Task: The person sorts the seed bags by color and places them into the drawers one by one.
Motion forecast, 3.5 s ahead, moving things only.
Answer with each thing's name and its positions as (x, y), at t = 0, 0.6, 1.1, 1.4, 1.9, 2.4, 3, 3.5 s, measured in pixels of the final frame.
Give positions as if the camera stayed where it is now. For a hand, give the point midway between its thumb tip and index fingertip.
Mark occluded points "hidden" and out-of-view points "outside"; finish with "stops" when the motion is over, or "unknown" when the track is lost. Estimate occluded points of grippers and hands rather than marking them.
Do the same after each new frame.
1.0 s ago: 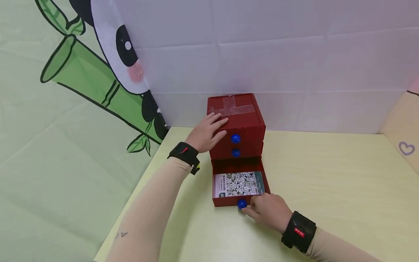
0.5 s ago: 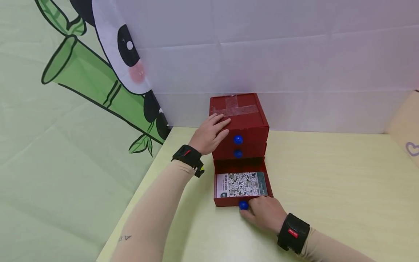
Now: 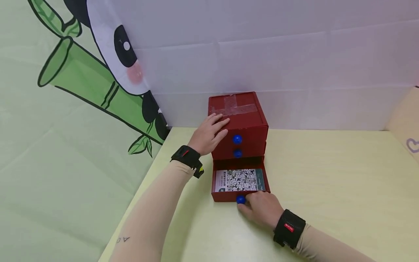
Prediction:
red drawer with blue knob: (240, 188) (240, 182) (243, 173) (242, 169) (243, 164) (242, 160) (237, 164) hidden
right hand: (238, 208) (239, 198) (240, 186) (241, 181) (242, 174) (241, 171) (236, 172) unknown

